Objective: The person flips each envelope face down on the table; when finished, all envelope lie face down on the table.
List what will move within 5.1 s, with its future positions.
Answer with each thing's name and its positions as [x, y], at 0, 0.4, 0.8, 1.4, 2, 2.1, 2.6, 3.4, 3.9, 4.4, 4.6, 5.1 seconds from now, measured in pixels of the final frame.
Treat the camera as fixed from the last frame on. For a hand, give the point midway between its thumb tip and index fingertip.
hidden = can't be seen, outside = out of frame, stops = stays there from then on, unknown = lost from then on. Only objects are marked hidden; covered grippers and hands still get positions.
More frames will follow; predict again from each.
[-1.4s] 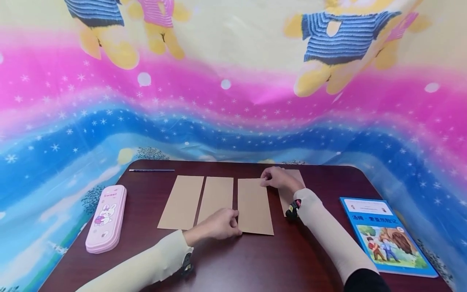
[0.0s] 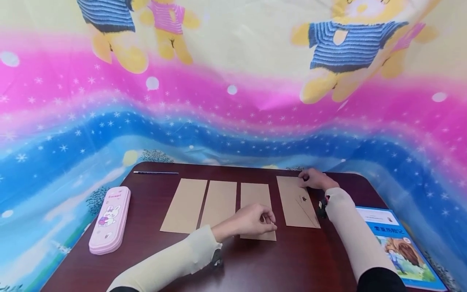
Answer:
brown kraft envelope: [297, 201] [297, 207] [298, 211] [297, 212] [298, 212] [299, 213] [298, 212] [299, 210] [298, 206] stops
left hand: [276, 229] [281, 229] [284, 230] [287, 243] [285, 238] [285, 237] [285, 237] [284, 239] [290, 241] [302, 222] [306, 221] [313, 221]
right hand: [302, 182] [302, 187] [303, 191] [304, 191] [304, 190] [305, 188] [309, 188] [308, 183] [308, 175] [304, 174] [303, 173] [300, 172]

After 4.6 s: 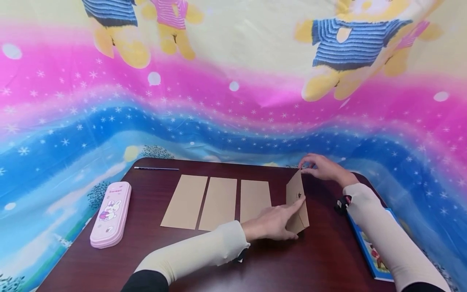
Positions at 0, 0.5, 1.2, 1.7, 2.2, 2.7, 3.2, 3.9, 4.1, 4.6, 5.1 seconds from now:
left hand: [306, 218] [313, 218] [311, 216] [307, 220] [308, 220] [309, 220] [309, 220] [305, 219] [301, 217] [295, 220] [296, 222]
right hand: [303, 171] [300, 170] [297, 170] [295, 169] [295, 173] [294, 182] [295, 185] [295, 186] [297, 185] [300, 181] [306, 174]

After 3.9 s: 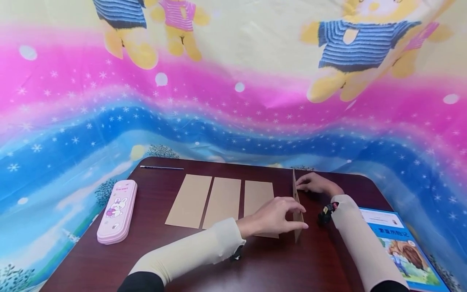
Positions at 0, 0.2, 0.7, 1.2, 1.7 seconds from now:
left hand: [309, 220] [305, 219] [299, 221] [300, 223] [292, 230]
right hand: [299, 187] [301, 186] [305, 183] [311, 176] [311, 176]

